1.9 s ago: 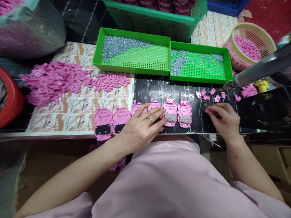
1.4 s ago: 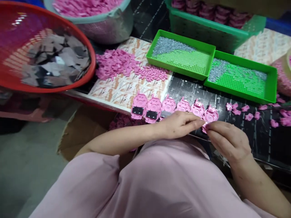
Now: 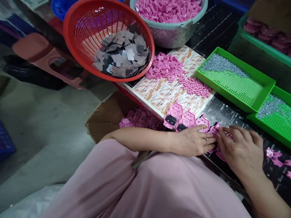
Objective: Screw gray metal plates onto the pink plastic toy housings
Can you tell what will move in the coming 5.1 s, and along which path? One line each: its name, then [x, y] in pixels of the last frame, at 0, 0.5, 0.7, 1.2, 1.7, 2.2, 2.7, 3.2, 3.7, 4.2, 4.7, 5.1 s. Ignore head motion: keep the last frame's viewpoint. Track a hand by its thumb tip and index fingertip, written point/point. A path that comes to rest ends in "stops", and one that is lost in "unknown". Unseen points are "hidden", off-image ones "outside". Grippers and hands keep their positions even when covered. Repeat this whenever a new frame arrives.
small pink plastic piece: hidden [183, 72] [184, 73] [216, 107] [203, 118] [202, 120] [203, 118] [203, 119] [204, 119] hidden hidden hidden
small pink plastic piece: hidden hidden hidden hidden hidden hidden hidden hidden hidden [170, 63] [159, 91] [159, 92]
left hand: [208, 146]/[213, 145] [182, 78]/[182, 76] [184, 76]/[186, 72] [213, 109]/[219, 106] [191, 141]/[199, 137] [191, 140]/[199, 138] [191, 139]/[199, 137] [191, 118]/[194, 116] [177, 72]/[180, 73] [174, 65]/[175, 57] [158, 93]/[158, 90] [158, 95]/[160, 90]
right hand: [217, 134]/[219, 130] [231, 132]/[232, 131] [226, 130]/[227, 128] [218, 116]/[217, 108] [205, 123]/[205, 120] [205, 127]/[205, 120] [207, 124]/[206, 122] [203, 125]/[206, 122] [215, 121]/[216, 117] [172, 93]/[166, 86] [172, 89]/[169, 88] [166, 81]/[168, 81]

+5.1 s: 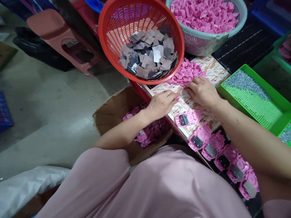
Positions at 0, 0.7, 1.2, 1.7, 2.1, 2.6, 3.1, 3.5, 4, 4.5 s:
small pink plastic piece: [177, 99] [211, 121] [218, 129] [208, 129] [205, 126] stops
left hand: [176, 101]/[179, 96] [205, 120]/[212, 117] [222, 129]/[212, 135] [201, 147]/[203, 138] [196, 150]/[201, 139] [196, 149]/[202, 138] [200, 123]/[202, 118] [199, 85]/[201, 88] [199, 91]/[199, 90] [198, 99]/[198, 97]
right hand: [185, 88]/[186, 88] [215, 128]/[217, 123] [228, 141]/[227, 133] [215, 134]/[214, 130] [209, 132]/[208, 130] [209, 131]/[209, 129] [206, 132]/[208, 131] [219, 132]/[220, 127] [215, 71]/[217, 75] [203, 78]/[208, 77]

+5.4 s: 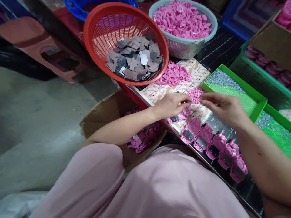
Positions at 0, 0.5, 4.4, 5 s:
gray electric screwdriver: hidden hidden outside [288, 59]
pink toy housing with dark plate: [180, 115] [181, 115] [196, 111] [198, 111]
small pink plastic piece: [200, 98] [196, 110] hidden hidden
left hand: [189, 104]/[190, 102] [180, 119]/[184, 111] [198, 118]/[199, 108] [199, 118]/[200, 108]
right hand: [200, 102]/[198, 97] [197, 113]/[196, 108] outside/[290, 46] [262, 54]/[259, 57]

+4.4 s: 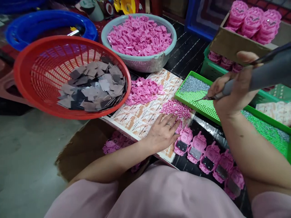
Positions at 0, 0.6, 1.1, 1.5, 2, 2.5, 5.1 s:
gray electric screwdriver: [259, 77] [240, 75] [239, 75] [206, 112] [198, 119] [233, 74] hidden
left hand: [180, 133]/[179, 122] [180, 133]/[180, 122] [179, 133]/[180, 123] [182, 133]/[181, 123] [181, 133]/[181, 124] [180, 133]/[180, 123] [177, 126]/[180, 117]
right hand: [245, 67]/[240, 60] [215, 71]/[216, 70] [213, 72]/[214, 70] [220, 105]/[216, 83] [186, 119]/[182, 111] [219, 63]/[221, 58] unknown

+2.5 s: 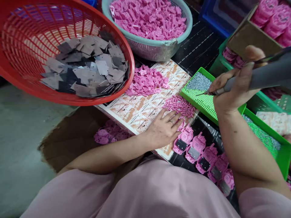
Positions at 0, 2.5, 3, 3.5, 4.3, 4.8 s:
gray electric screwdriver: [259, 78] hidden hidden [275, 173] [284, 150] [279, 90]
left hand: [181, 131]/[182, 121] [180, 124]/[183, 115] [192, 131]/[189, 130] [192, 136]/[192, 130] [186, 152]/[190, 135] [187, 151]/[190, 134]

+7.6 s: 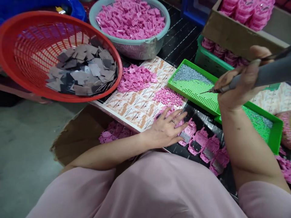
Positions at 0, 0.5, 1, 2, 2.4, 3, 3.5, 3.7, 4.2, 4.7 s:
gray electric screwdriver: [259, 76] [246, 68] [247, 115] [253, 119] [256, 120] [261, 122] [250, 125] [246, 128] [243, 119] [252, 122]
left hand: [184, 139]/[188, 124] [191, 140]/[193, 123] [190, 140]/[194, 124] [190, 139]/[194, 124] [190, 139]/[194, 124] [189, 139]/[195, 124] stops
right hand: [261, 59]/[256, 54] [231, 60]/[226, 62] [261, 110]/[255, 91] [223, 119]/[222, 105] unknown

